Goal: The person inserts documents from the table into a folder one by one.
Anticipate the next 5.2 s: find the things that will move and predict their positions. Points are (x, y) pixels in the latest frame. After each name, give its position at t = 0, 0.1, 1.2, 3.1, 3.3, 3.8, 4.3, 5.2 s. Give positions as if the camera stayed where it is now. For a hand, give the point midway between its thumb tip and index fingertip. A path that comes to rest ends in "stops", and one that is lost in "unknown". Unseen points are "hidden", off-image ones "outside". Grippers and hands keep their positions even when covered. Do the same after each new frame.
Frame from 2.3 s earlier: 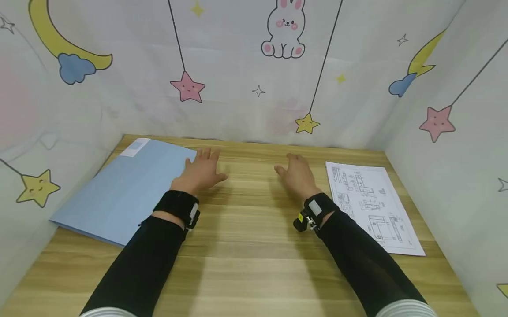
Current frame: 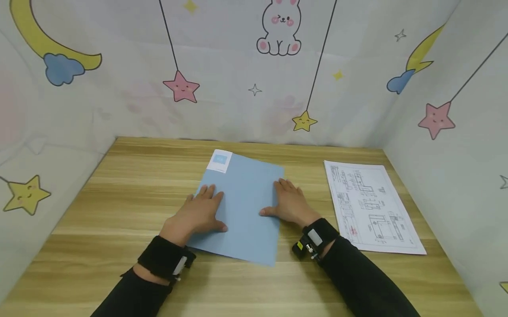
light blue folder: (239, 206) (241, 203) (258, 201) (252, 211) (247, 210) (240, 210) (234, 211) (224, 210)
left hand: (222, 209) (217, 206) (227, 206) (215, 181) (193, 167) (158, 179) (159, 201) (224, 204)
right hand: (264, 195) (270, 192) (292, 180) (233, 197) (230, 201) (259, 198) (273, 201) (265, 198)

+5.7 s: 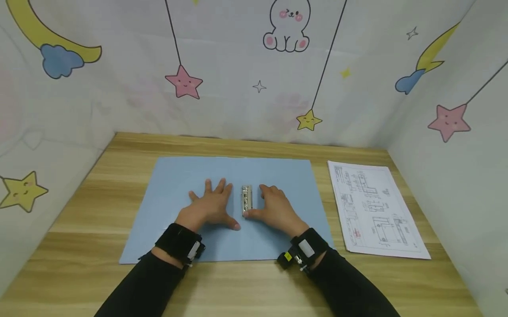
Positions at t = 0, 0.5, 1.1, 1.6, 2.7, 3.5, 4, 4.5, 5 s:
right hand: (249, 199) (248, 199) (248, 199) (249, 199) (253, 192) (264, 208) (262, 208) (259, 208) (310, 204)

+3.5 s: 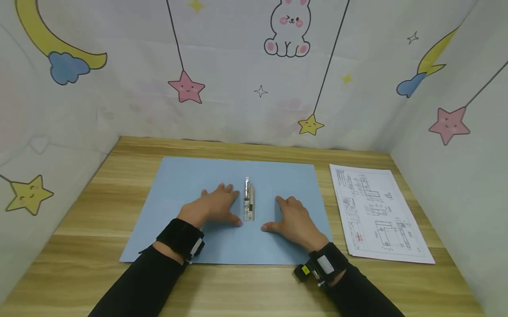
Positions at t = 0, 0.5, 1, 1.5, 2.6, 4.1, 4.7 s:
light blue folder: (233, 210) (230, 211) (226, 213) hidden (221, 213) stops
technical drawing sheet with red stamp: (379, 210) (379, 210) (379, 210) (379, 210) (362, 192) (357, 191) (357, 191)
left hand: (236, 205) (235, 212) (232, 214) unknown
right hand: (266, 211) (263, 211) (261, 211) (312, 207) (327, 200) (359, 205) (367, 208)

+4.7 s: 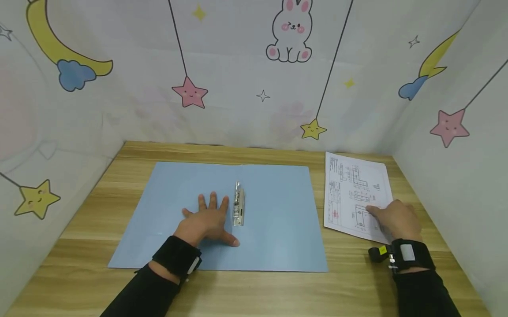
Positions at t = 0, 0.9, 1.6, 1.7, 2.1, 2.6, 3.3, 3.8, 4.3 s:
technical drawing sheet with red stamp: (360, 195) (358, 198) (357, 187) (355, 184) (347, 169) (284, 209) (277, 216) stops
right hand: (370, 213) (375, 212) (383, 191) unknown

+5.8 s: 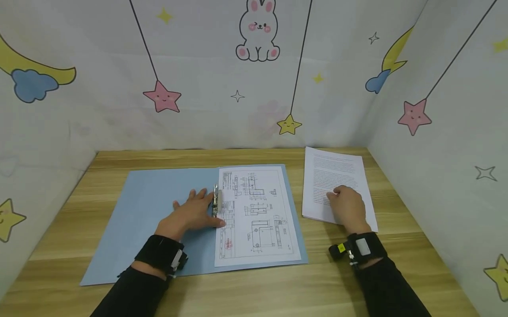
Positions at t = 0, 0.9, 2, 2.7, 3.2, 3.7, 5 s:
printed text sheet: (337, 186) (337, 185) (334, 187) (346, 177) (327, 163) (268, 198) (252, 214)
right hand: (326, 192) (346, 199) (355, 201) (368, 180) (352, 173) (296, 197) (277, 210)

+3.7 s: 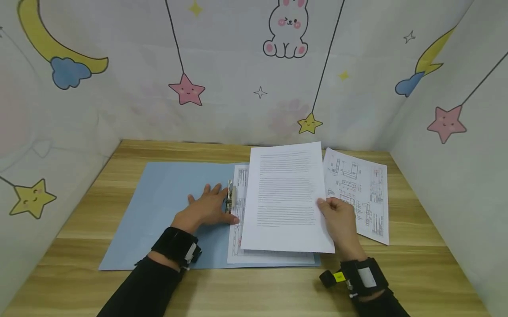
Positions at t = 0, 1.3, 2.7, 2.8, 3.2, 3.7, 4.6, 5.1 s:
printed text sheet: (286, 198) (268, 213) stops
right hand: (314, 199) (294, 210) (296, 213) (296, 213) (304, 207) (340, 196) (369, 205) (375, 202)

